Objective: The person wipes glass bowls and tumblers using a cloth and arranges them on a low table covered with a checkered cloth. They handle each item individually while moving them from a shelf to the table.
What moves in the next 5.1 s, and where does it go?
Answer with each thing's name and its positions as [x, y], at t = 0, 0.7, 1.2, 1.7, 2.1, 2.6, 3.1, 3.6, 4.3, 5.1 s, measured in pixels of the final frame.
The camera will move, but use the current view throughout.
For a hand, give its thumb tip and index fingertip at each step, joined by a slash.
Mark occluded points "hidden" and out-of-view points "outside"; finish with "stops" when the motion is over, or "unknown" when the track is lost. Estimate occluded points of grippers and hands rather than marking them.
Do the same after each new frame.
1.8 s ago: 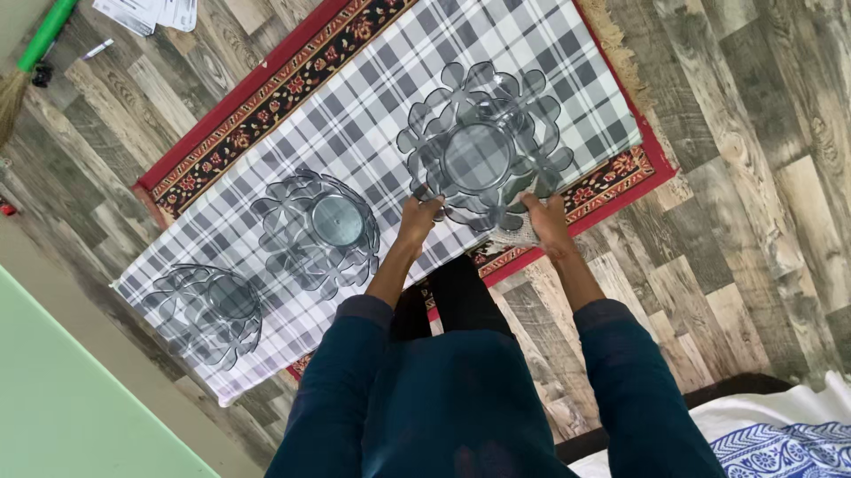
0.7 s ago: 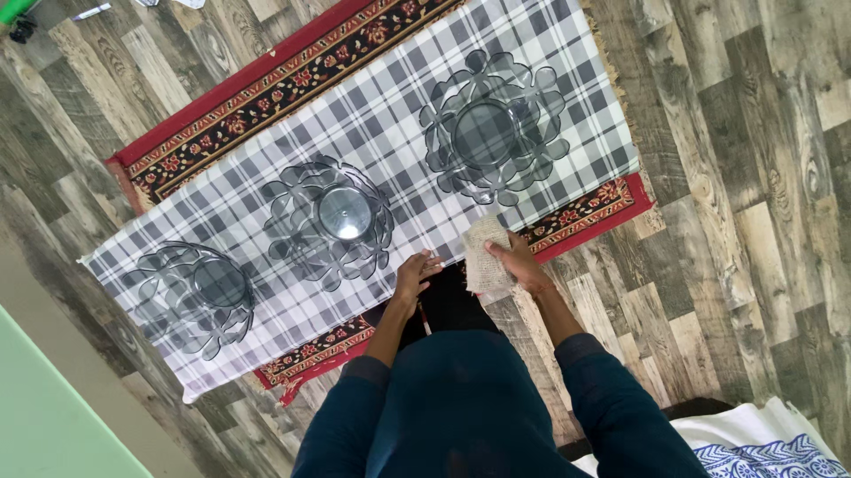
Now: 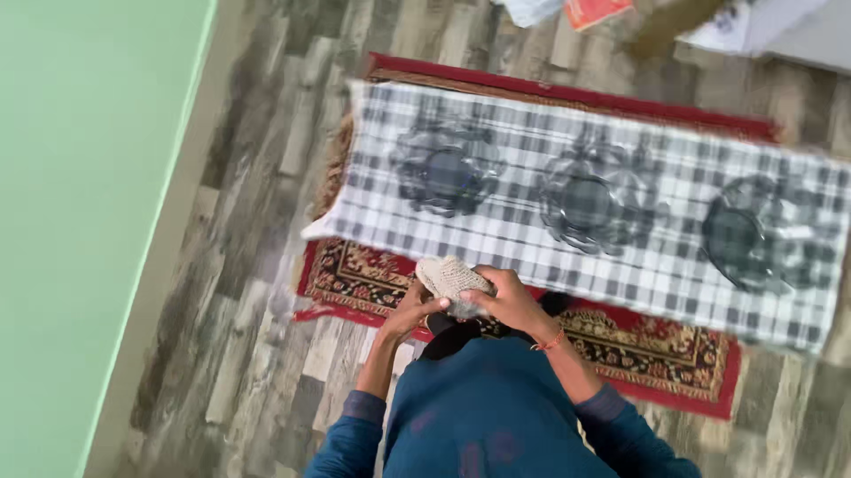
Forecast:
beige knitted cloth: [452, 283] [220, 372] [67, 237] outside outside outside outside outside outside outside
clear glass tumbler: hidden hidden outside outside outside outside outside outside [97, 277] [47, 264]
left hand: [447, 302]/[444, 272] [218, 384]/[221, 365] [15, 292]/[22, 300] outside outside outside outside outside [100, 272]/[98, 308] [49, 260]/[67, 315]
right hand: [464, 297]/[464, 283] [211, 362]/[215, 357] [54, 230]/[67, 234] outside outside outside outside outside outside outside

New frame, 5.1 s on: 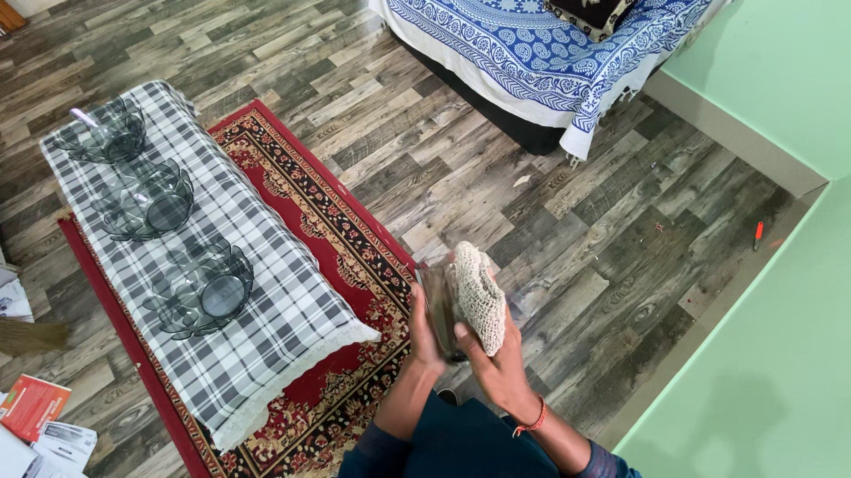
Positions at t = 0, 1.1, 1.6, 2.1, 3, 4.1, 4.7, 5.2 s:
beige knitted cloth: [479, 297] [503, 314] [531, 336] [485, 356] [448, 215] [312, 183] [298, 188] [266, 204]
clear glass tumbler: [441, 308] [476, 334] [467, 341] [450, 284] [397, 166] [296, 222] [266, 207] [233, 214]
left hand: [414, 289]/[459, 265] [505, 356]/[477, 317] [499, 352]/[492, 283] [441, 269]/[461, 248] [390, 153]/[394, 152] [263, 242]/[290, 226] [268, 232]/[281, 220] [244, 216]/[252, 223]
right hand: [458, 328]/[473, 282] [496, 340]/[506, 305] [506, 335]/[506, 317] [500, 326]/[486, 314] [441, 184]/[431, 196] [296, 194]/[286, 192] [276, 193]/[291, 186] [245, 209]/[259, 200]

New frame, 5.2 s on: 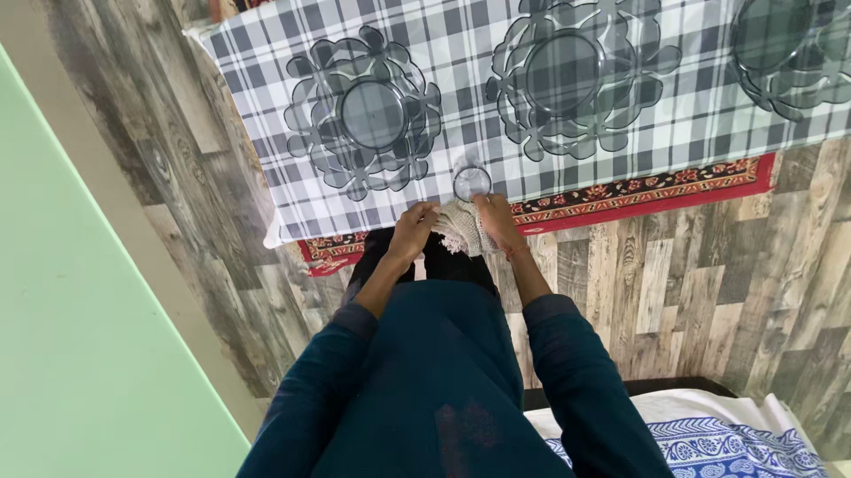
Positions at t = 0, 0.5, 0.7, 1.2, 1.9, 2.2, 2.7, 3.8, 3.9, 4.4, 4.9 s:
beige knitted cloth: [461, 227] [468, 214] [474, 237] [334, 254] [74, 352] outside outside outside outside outside outside
clear glass tumbler: hidden hidden hidden hidden outside outside outside outside [0, 382] outside outside
left hand: [436, 211]/[436, 205] [436, 221]/[435, 219] [427, 229]/[425, 228] [323, 261]/[322, 242] [103, 371]/[118, 350] [26, 344]/[41, 330] outside outside outside outside outside
right hand: [475, 195]/[478, 216] [477, 180]/[478, 197] [465, 207]/[467, 210] [319, 268]/[318, 229] [15, 370]/[36, 360] outside outside outside outside outside outside

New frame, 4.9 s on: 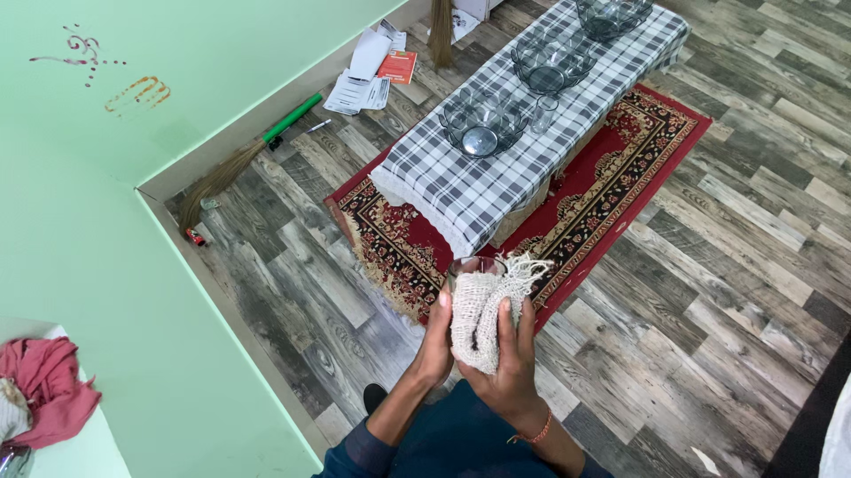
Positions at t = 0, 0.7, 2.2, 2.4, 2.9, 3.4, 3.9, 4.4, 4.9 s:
beige knitted cloth: [485, 315] [538, 317] [525, 315] [522, 299] [517, 164] [539, 158] [540, 143] [544, 139] [482, 150]
clear glass tumbler: [475, 281] [495, 301] [491, 333] [491, 320] [483, 217] [511, 202] [485, 186] [483, 186] hidden
left hand: [444, 296]/[474, 268] [440, 298]/[461, 262] [513, 345]/[488, 293] [505, 337]/[492, 282] [486, 201]/[519, 209] [514, 181]/[527, 208] [500, 194]/[474, 186] [499, 194]/[465, 189] [460, 246]/[455, 255]
right hand: [465, 348]/[509, 298] [472, 349]/[490, 310] [508, 338]/[511, 316] [500, 330]/[502, 303] [509, 192]/[503, 181] [529, 153]/[533, 151] [530, 139]/[528, 144] [533, 141]/[531, 144] [479, 143]/[471, 148]

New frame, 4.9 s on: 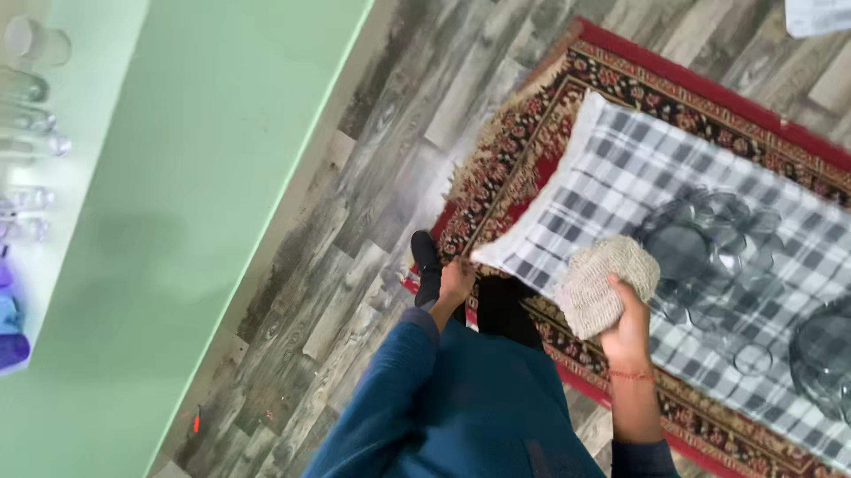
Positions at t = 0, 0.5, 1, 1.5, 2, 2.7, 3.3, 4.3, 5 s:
beige knitted cloth: [605, 284] [438, 215] [230, 167] [97, 86] outside [251, 155] [250, 188] [251, 210] [219, 227]
clear glass tumbler: hidden [1, 140] [1, 140] outside [37, 238] [134, 191] [245, 136] [188, 130] [225, 186]
left hand: [476, 261]/[469, 256] [307, 221]/[311, 222] [131, 216]/[139, 213] [38, 115]/[18, 140] [40, 267]/[74, 266] [309, 150]/[302, 196] [282, 145]/[301, 192] [211, 116]/[269, 199] [237, 162]/[296, 215]
right hand: [612, 281]/[613, 263] [440, 192]/[441, 182] [216, 160]/[221, 154] [83, 87]/[98, 86] [2, 243]/outside [237, 142]/[248, 181] [244, 147]/[270, 180] [241, 165]/[267, 194] [239, 155]/[254, 195]

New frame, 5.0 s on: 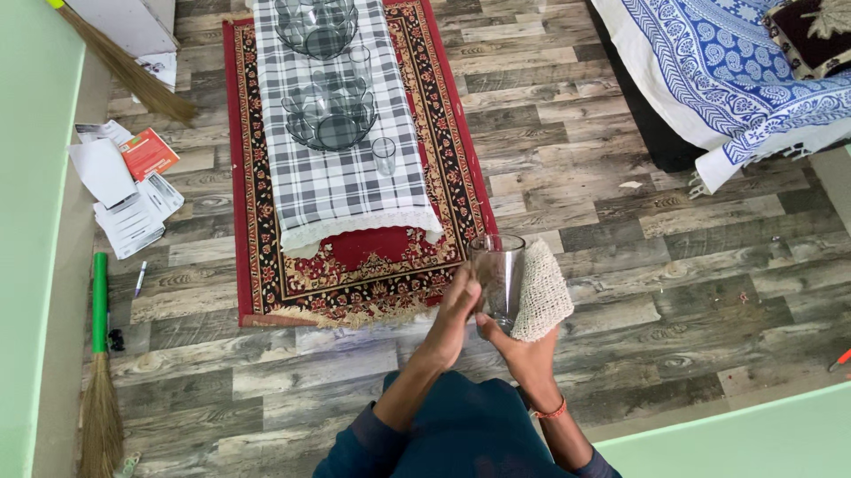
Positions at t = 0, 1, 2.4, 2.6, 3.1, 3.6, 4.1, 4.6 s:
beige knitted cloth: [541, 291] [572, 292] [524, 350] [521, 341] [542, 339] [508, 343] [526, 323] [505, 342]
clear glass tumbler: [496, 281] [462, 265] [487, 295] [474, 298] [505, 293] [465, 292] [480, 278] [459, 288]
left hand: [472, 290]/[481, 254] [484, 292]/[454, 250] [468, 272]/[478, 252] [435, 252]/[453, 256] [471, 296]/[474, 258] [430, 267]/[462, 265] [465, 283]/[467, 267] [455, 288]/[470, 257]
right hand: [479, 325]/[498, 297] [566, 295]/[568, 277] [540, 328]/[521, 312] [496, 346]/[500, 334] [539, 324]/[530, 305] [481, 345]/[482, 334] [511, 316]/[510, 301] [502, 327]/[493, 312]

